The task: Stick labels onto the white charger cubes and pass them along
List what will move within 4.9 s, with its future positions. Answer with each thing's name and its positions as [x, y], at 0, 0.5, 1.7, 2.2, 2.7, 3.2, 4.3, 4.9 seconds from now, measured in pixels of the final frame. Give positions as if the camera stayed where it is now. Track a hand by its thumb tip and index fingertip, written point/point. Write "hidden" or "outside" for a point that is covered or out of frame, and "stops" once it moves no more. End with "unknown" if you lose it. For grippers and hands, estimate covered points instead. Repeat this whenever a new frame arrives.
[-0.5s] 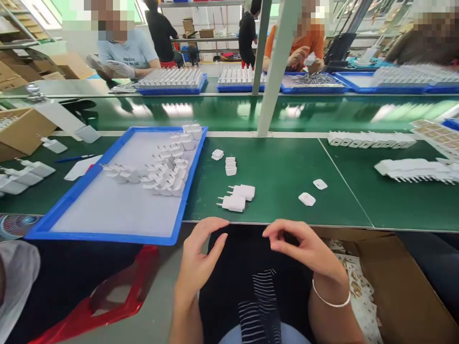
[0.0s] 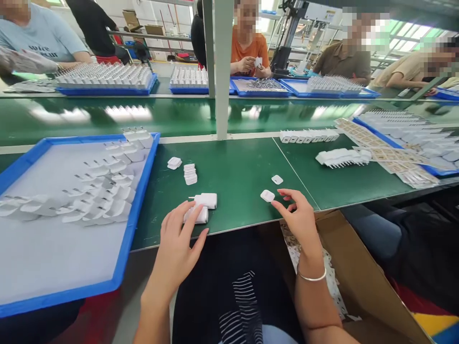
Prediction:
white charger cube: [199, 215] [202, 221] [202, 218] [206, 239] [199, 245] [193, 232] [217, 265] [217, 256]
white charger cube: [207, 201] [207, 201] [205, 201] [207, 216] [209, 219] [211, 221] [237, 261] [236, 251]
small stack of white labels: [268, 196] [267, 196] [224, 199] [222, 220] [224, 224] [230, 225] [238, 233] [229, 228]
left hand: [203, 228]/[204, 207] [201, 228]/[207, 212] [198, 230]/[207, 202] [205, 237]/[211, 218] [207, 237]/[215, 216] [216, 236]/[209, 206] [229, 270]/[245, 250] [238, 266]/[243, 242]
right hand: [274, 200]/[277, 193] [267, 196]/[270, 196] [219, 199]/[218, 199] [218, 222]/[209, 214] [222, 225]/[217, 226] [228, 227]/[230, 229] [238, 236]/[238, 244] [235, 224]/[232, 235]

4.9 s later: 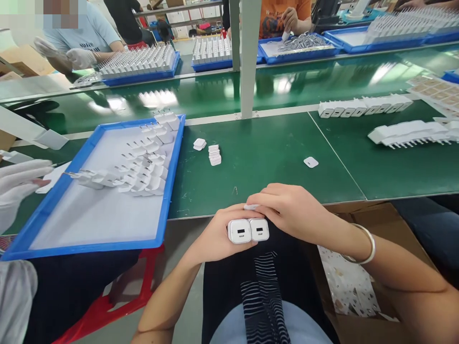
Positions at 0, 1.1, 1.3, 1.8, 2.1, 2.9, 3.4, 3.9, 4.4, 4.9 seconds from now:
white charger cube: [240, 231] [229, 224] [228, 218] [236, 214] [239, 219] [236, 223] [238, 220] [236, 218] [231, 223] [235, 225]
white charger cube: [259, 229] [245, 215] [242, 206] [248, 201] [251, 206] [247, 208] [249, 207] [250, 207] [253, 224] [254, 218]
small stack of white labels: [252, 206] [233, 197] [228, 192] [236, 188] [237, 191] [234, 194] [237, 193] [239, 191] [247, 202] [246, 200]
white square label: hidden [270, 188] [265, 185] [261, 201] [254, 205] [249, 208] [252, 207] [251, 206] [253, 223] [254, 218]
left hand: [260, 243]/[265, 221] [249, 227]/[247, 205] [244, 213]/[244, 196] [253, 210]/[252, 189] [252, 213]/[251, 191] [247, 215]/[249, 195] [250, 215]/[253, 196] [259, 218]/[256, 196] [260, 243]/[263, 217] [260, 235]/[260, 207]
right hand: [258, 204]/[255, 214] [267, 191]/[267, 185] [266, 185]/[266, 189] [263, 200]/[263, 195] [256, 204]/[256, 198] [251, 206]/[252, 202] [252, 205]/[255, 203] [255, 202]/[256, 199] [250, 202]/[253, 201] [259, 196]/[256, 200]

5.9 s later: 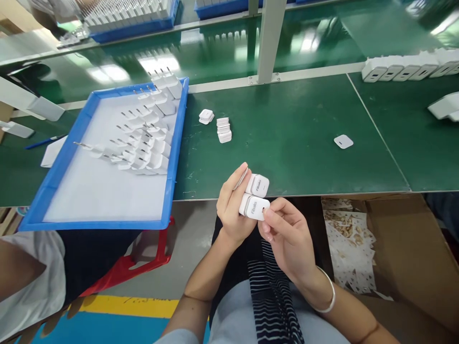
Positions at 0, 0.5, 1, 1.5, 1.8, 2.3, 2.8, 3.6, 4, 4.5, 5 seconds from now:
white charger cube: [250, 205] [248, 206] [249, 206] [252, 205] [253, 204] [250, 204] [244, 203] [244, 203] [244, 203] [237, 205] [237, 204]
white square label: [257, 208] [254, 208] [254, 208] [257, 207] [258, 206] [251, 204] [245, 203] [245, 203] [245, 203] [237, 205] [237, 203]
left hand: [260, 193]/[252, 173] [257, 195]/[250, 174] [256, 197]/[253, 177] [261, 194]/[257, 175] [261, 194]/[258, 174] [263, 193]/[258, 172] [267, 195]/[256, 172] [265, 195]/[257, 172] [265, 195]/[258, 172] [270, 201]/[255, 172] [266, 199]/[254, 174]
right hand: [265, 210]/[272, 222] [259, 208]/[267, 222] [258, 208]/[267, 221] [254, 209]/[273, 221] [255, 210]/[276, 221] [252, 212]/[274, 225] [263, 203]/[260, 227] [255, 209]/[259, 228] [253, 212]/[262, 230] [249, 220]/[259, 234] [239, 239]/[229, 220]

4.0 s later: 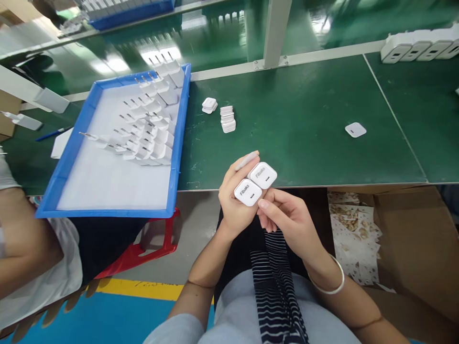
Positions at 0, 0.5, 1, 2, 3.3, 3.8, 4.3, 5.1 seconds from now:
white charger cube: [247, 192] [240, 194] [240, 194] [165, 246] [37, 180] [34, 181] [22, 184] hidden
white charger cube: [263, 175] [258, 178] [255, 178] [192, 236] [219, 165] [220, 167] [220, 166] [215, 170]
small stack of white labels: [246, 161] [243, 161] [239, 163] [169, 212] hidden hidden hidden hidden
white square label: [263, 175] [259, 178] [256, 177] [187, 227] [222, 157] [225, 158] [225, 158] [218, 162]
white square label: [248, 192] [240, 194] [240, 193] [162, 242] hidden hidden hidden hidden
left hand: [269, 185]/[262, 161] [274, 191]/[259, 161] [269, 188]/[258, 163] [205, 288]/[198, 196] outside outside outside outside
right hand: [256, 202]/[265, 219] [251, 209]/[262, 223] [242, 228]/[231, 209] unknown

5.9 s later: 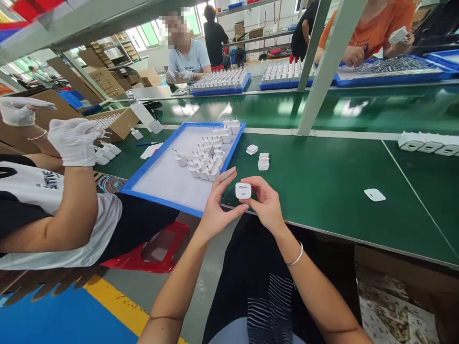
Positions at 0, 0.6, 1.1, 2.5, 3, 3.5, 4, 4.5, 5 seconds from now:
white charger cube: [243, 191] [244, 192] [242, 195] hidden [205, 194] stops
small stack of white labels: [226, 177] [229, 176] [214, 181] hidden hidden hidden hidden [300, 193] [296, 200]
pair of white charger cubes: hidden hidden hidden outside outside outside [431, 212] [313, 210] [298, 209]
left hand: [248, 207]/[240, 175] [250, 201]/[242, 173] [239, 206]/[224, 178] unknown
right hand: [240, 198]/[241, 183] [241, 197]/[243, 185] [239, 205]/[248, 189] [384, 208]/[378, 207] outside outside [359, 214]/[453, 219] [290, 230]/[334, 214] [329, 220]/[324, 215]

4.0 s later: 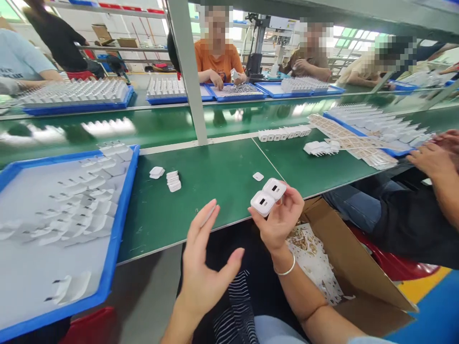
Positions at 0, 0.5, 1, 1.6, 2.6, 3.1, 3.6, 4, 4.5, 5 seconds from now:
small stack of white labels: hidden [209, 212] [205, 223] [220, 231] [212, 230] [221, 232] [207, 229] [211, 233] stops
pair of white charger cubes: [268, 196] [212, 232] [191, 247] [212, 262] [205, 252] [213, 255] [203, 252] [206, 256] stops
white square label: hidden hidden hidden hidden [236, 223] [230, 227] [234, 239] [227, 246] stops
left hand: [238, 244]/[221, 208] [237, 232]/[224, 208] [222, 254]/[220, 228] [236, 265]/[234, 237] [235, 264]/[227, 234] [233, 260]/[233, 236] [225, 251]/[221, 230] [225, 255]/[224, 232] stops
right hand: [249, 208]/[283, 189] [216, 249]/[236, 218] [235, 224]/[231, 222] [227, 222]/[229, 229] [239, 223]/[244, 223] [238, 227]/[232, 224] [239, 238]/[245, 248] [233, 244]/[239, 252] [232, 245]/[239, 253] [230, 247]/[240, 252]

